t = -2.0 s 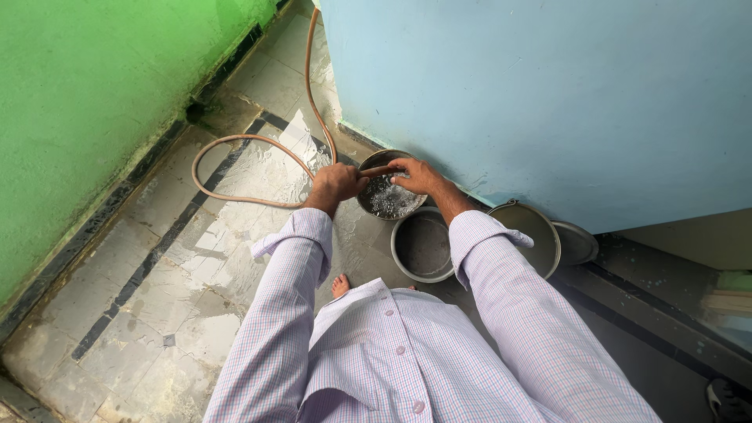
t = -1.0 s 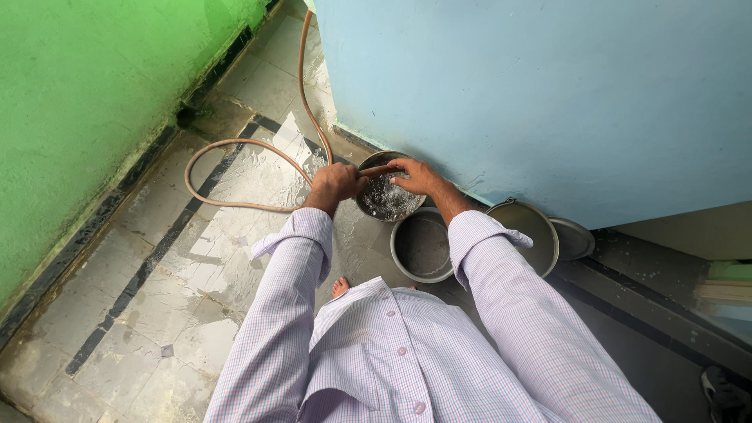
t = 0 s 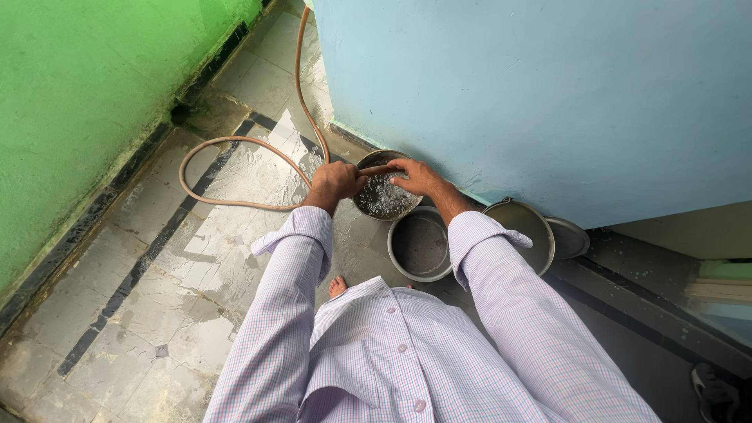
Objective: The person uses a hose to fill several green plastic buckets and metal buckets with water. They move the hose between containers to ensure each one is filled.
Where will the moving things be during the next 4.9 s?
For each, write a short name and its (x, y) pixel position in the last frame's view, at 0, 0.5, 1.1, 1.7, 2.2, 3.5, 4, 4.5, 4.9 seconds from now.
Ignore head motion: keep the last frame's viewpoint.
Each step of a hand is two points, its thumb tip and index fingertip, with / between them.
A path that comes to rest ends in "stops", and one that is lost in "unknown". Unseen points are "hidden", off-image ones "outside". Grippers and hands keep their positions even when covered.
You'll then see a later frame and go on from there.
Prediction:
left hand: (365, 179)/(349, 186) (364, 179)/(347, 185) (355, 168)/(351, 180) (341, 161)/(335, 174) (340, 162)/(329, 175) (342, 170)/(334, 183) (343, 179)/(341, 180) (341, 166)/(334, 177) (342, 171)/(336, 180)
right hand: (391, 183)/(390, 165) (391, 183)/(390, 166) (390, 180)/(390, 161) (383, 181)/(380, 161) (381, 182)/(378, 161) (383, 175)/(392, 172) (382, 184)/(376, 174) (380, 178)/(373, 167) (379, 177)/(373, 167)

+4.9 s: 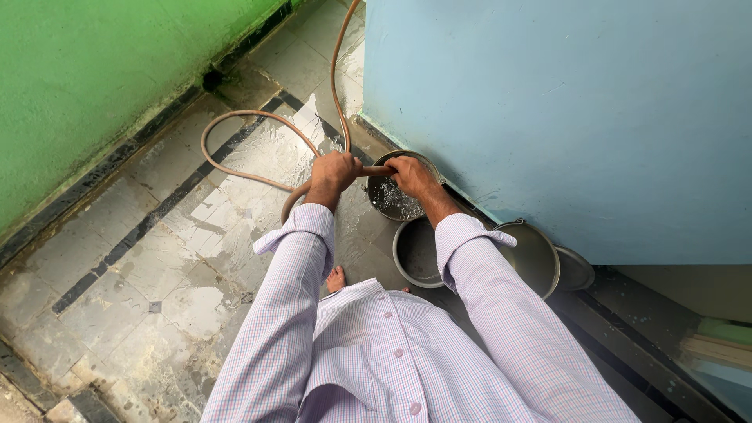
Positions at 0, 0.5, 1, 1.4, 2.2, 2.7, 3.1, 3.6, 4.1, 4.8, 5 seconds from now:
orange-brown rubber hose: (370, 172) (367, 189) (366, 198) (368, 201) (367, 208) (365, 211) (367, 213) (366, 214) (362, 219) stops
left hand: (356, 164)/(349, 172) (353, 183)/(345, 197) (350, 193)/(342, 208) (353, 193)/(344, 209) (352, 203)/(346, 218) (352, 207)/(345, 223) (353, 207)/(344, 224) (350, 210)/(342, 226) (346, 217)/(342, 232) stops
right hand: (392, 176)/(387, 165) (390, 183)/(382, 175) (388, 199)/(383, 187) (388, 201)/(385, 190) (386, 204)/(383, 195) (383, 208)/(381, 197) (386, 208)/(382, 199) (384, 210)/(380, 201) (379, 213)/(376, 204) stops

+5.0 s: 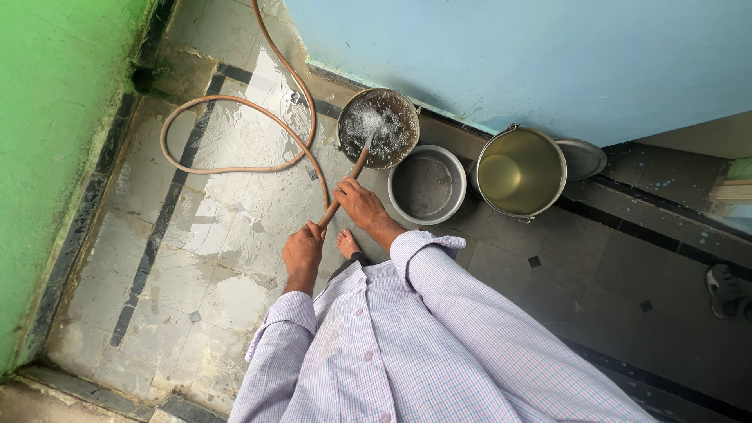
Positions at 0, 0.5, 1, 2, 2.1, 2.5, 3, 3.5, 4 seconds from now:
orange-brown rubber hose: (329, 214) (372, 239) (374, 241) (374, 240) (374, 240) (370, 241) (369, 241) (369, 242) (373, 263)
left hand: (312, 223)/(316, 236) (356, 241)/(350, 250) (365, 246)/(357, 254) (361, 243)/(351, 251) (359, 245)/(351, 252) (359, 247)/(350, 256) (359, 246)/(349, 255) (357, 249)/(348, 259) (346, 278)/(339, 286)
right hand: (345, 202)/(338, 192) (391, 231)/(387, 225) (391, 233)/(387, 225) (391, 236)/(387, 229) (389, 236)/(386, 230) (390, 234)/(384, 227) (391, 233)/(383, 225) (386, 236)/(381, 226) (439, 203)/(427, 205)

